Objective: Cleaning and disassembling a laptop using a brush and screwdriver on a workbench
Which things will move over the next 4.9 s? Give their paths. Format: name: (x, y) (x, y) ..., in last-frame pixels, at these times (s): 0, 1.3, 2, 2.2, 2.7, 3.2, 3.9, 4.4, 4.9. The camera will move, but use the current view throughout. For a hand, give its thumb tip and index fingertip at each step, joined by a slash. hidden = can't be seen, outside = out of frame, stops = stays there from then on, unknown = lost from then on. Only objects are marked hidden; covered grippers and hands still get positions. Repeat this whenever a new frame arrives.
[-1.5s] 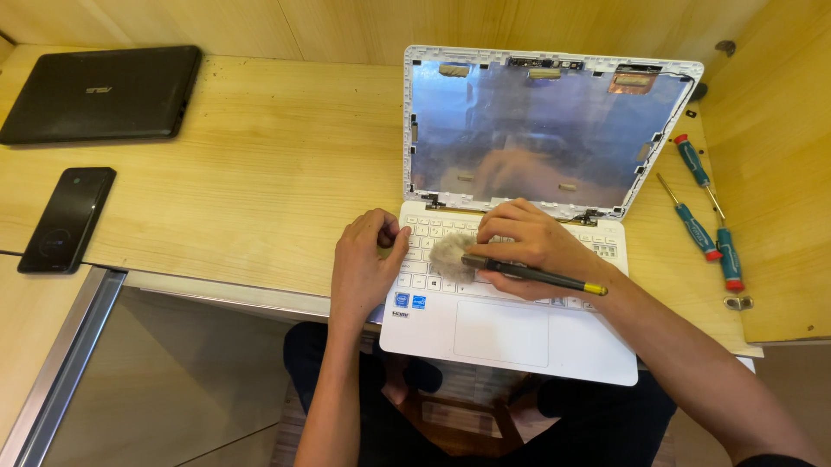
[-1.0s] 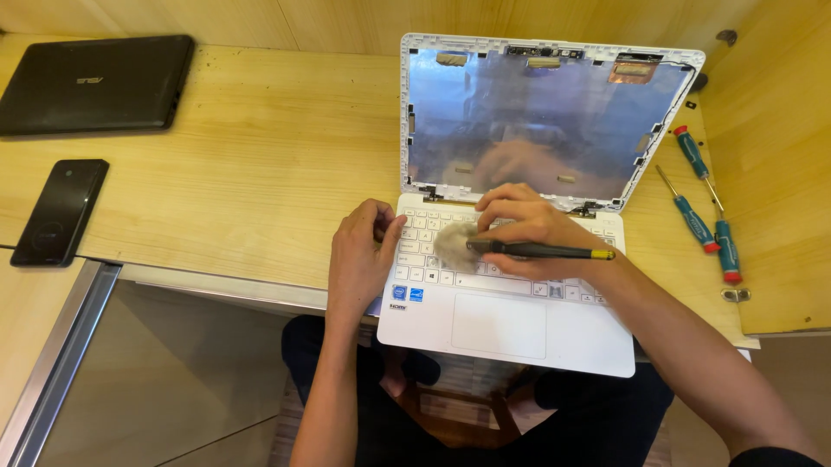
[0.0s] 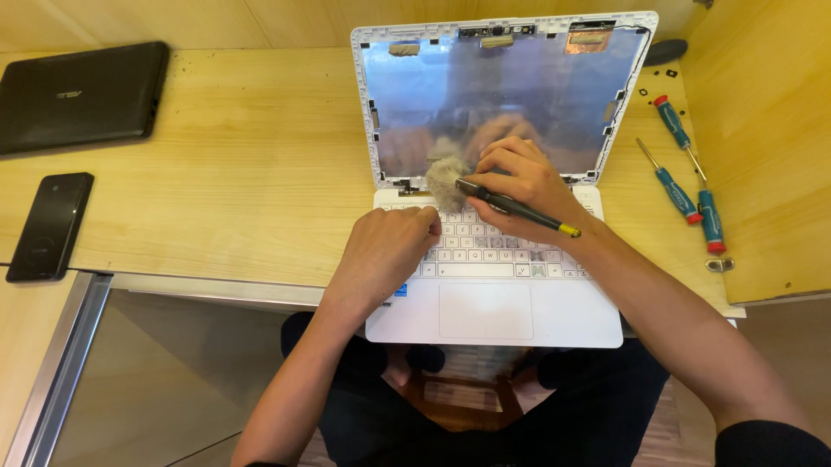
black-handled brush with fluffy bristles: (493, 198) (492, 197) (494, 198) (493, 197) (492, 201) (489, 204) (469, 251) (474, 216) (484, 204)
left hand: (424, 238)/(427, 236) (442, 276)/(464, 266) (424, 270)/(432, 237) (420, 256)/(421, 231) (424, 242)/(414, 236) (381, 232)/(377, 235) (393, 234)/(383, 237) (403, 240)/(392, 242) (416, 237)/(416, 239)
right hand: (468, 196)/(467, 184) (464, 198)/(466, 188) (464, 198)/(468, 188) (465, 197)/(467, 189) (465, 199)/(467, 191) (462, 206)/(447, 177) (436, 259)/(417, 249) (449, 214)/(434, 199) (459, 200)/(443, 182)

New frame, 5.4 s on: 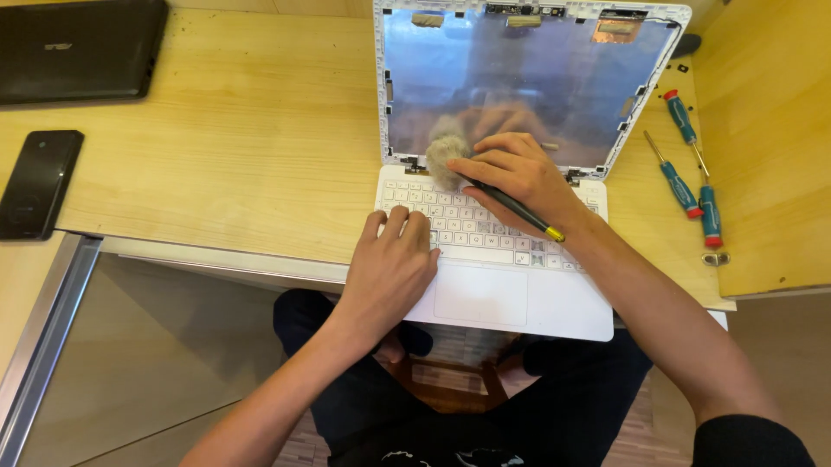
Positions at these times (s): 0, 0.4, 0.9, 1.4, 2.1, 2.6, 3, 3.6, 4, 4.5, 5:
black-handled brush with fluffy bristles: (491, 191) (491, 191) (496, 189) (497, 175) (453, 217) (459, 215) (458, 209) (460, 216) (455, 214) (457, 218) (456, 227)
small white keycap: hidden hidden hidden (357, 174) (370, 186) (368, 192) (374, 184) stops
left hand: (434, 250)/(422, 230) (422, 249)/(418, 218) (405, 224)/(402, 211) (359, 179)/(354, 181) (372, 190)/(363, 189) stops
right hand: (466, 185)/(452, 166) (466, 186)/(456, 164) (470, 183)/(458, 162) (465, 174)/(455, 150) (424, 217)/(405, 206) (431, 224)/(410, 212) (436, 209)/(417, 195) (445, 220)/(409, 202) (438, 221)/(406, 199) (442, 226)/(411, 203) (439, 244)/(411, 211)

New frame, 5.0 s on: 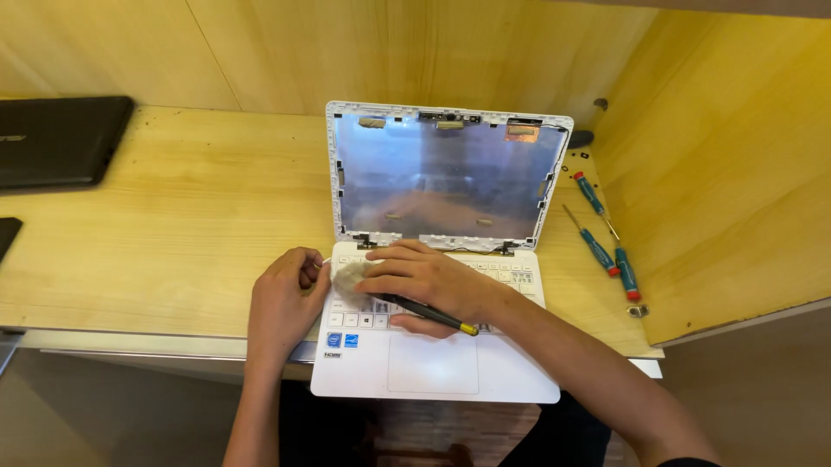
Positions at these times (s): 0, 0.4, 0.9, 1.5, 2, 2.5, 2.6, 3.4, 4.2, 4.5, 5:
black-handled brush with fluffy bristles: (403, 302) (408, 303) (403, 286) (426, 243) (424, 248) (419, 255) stops
left hand: (328, 269)/(320, 269) (327, 269)/(321, 269) (325, 272)/(319, 270) (352, 287)/(351, 286) (351, 304)/(354, 297) (333, 310)/(340, 286) (338, 306)/(341, 288) (335, 301)/(340, 282) (346, 299)/(349, 290) stops
right hand: (387, 319)/(360, 289) (390, 313)/(363, 294) (388, 294)/(363, 272) (405, 241)/(396, 215) (405, 245)/(391, 223) (401, 254)/(387, 232) (401, 254)/(386, 232) (402, 258)/(385, 238) stops

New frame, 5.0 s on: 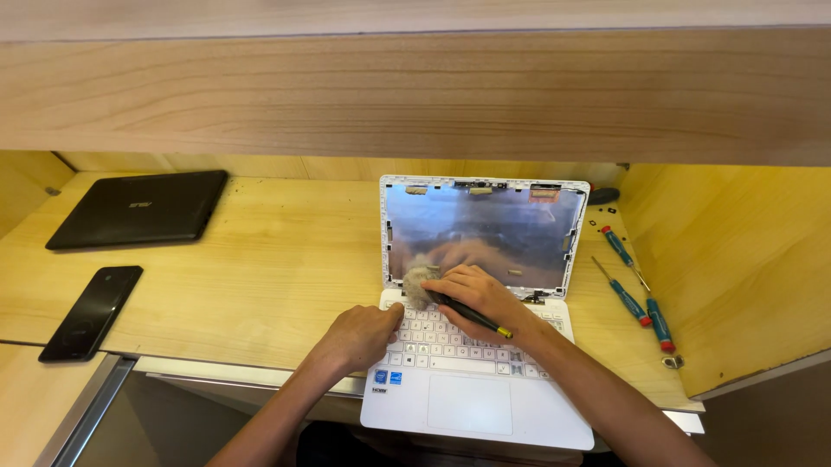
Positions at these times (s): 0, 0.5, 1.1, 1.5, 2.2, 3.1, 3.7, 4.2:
black-handled brush with fluffy bristles: (452, 304) (452, 307) (452, 308) (452, 300) (410, 304) (438, 300) (456, 307) (432, 334)
left hand: (392, 334)/(394, 329) (380, 334)/(387, 329) (393, 340)/(396, 336) (383, 327)/(391, 313) (365, 332)/(369, 320) (365, 344)/(382, 338) (360, 354)/(376, 341) (361, 357)/(380, 344)
right hand: (439, 305)/(423, 284) (439, 307)/(422, 288) (439, 308)/(423, 289) (440, 303)/(424, 282) (397, 317)/(389, 303) (423, 300)/(414, 285) (427, 296)/(423, 299) (413, 317)/(389, 340)

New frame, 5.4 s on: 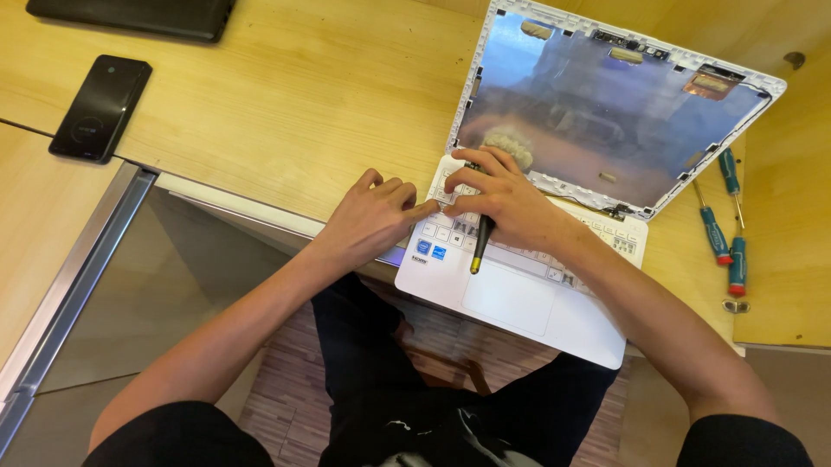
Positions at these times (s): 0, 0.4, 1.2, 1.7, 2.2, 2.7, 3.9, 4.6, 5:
black-handled brush with fluffy bristles: (490, 211) (500, 206) (555, 195) (555, 199) (555, 198) (554, 198) (548, 197) (537, 199) (523, 203)
left hand: (409, 212)/(432, 206) (409, 216)/(432, 209) (443, 204)/(450, 201) (442, 203)/(443, 195) (445, 200)/(445, 194) (440, 207)/(444, 199) (441, 208)/(439, 204) (436, 201)/(440, 169) (437, 202)/(438, 166)
right hand: (472, 211)/(452, 217) (483, 206)/(447, 216) (538, 166)/(516, 187) (538, 166)/(520, 189) (539, 167)/(519, 189) (537, 167)/(519, 189) (531, 170)/(512, 190) (518, 180)/(509, 199) (499, 186)/(488, 199)

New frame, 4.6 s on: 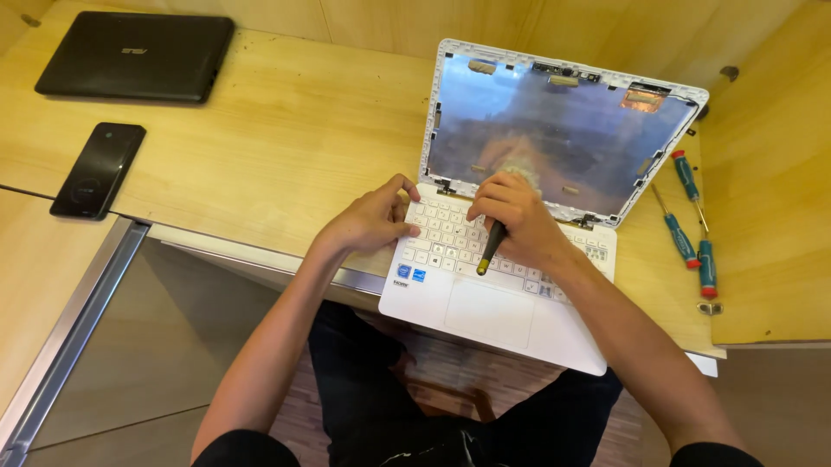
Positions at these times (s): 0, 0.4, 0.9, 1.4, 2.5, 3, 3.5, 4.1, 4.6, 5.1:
black-handled brush with fluffy bristles: (503, 221) (489, 226) (469, 240) (455, 240) (653, 242) (618, 249) (717, 320) (677, 256) (592, 235) (587, 241)
left hand: (411, 231)/(413, 202) (414, 232)/(412, 199) (403, 251)/(411, 234) (406, 257)/(409, 232) (434, 262)/(411, 243) (437, 275)/(426, 231) (438, 276)/(424, 235) (438, 281)/(420, 240) (449, 268)/(421, 244) (433, 269)/(427, 235)
right hand: (483, 205)/(477, 223) (465, 212)/(456, 225) (468, 242)/(430, 236) (467, 244)/(433, 248) (649, 222)/(622, 221) (610, 228)/(599, 221) (727, 292)/(683, 288) (665, 248)/(640, 202) (563, 220)/(563, 203) (563, 223)/(561, 209)

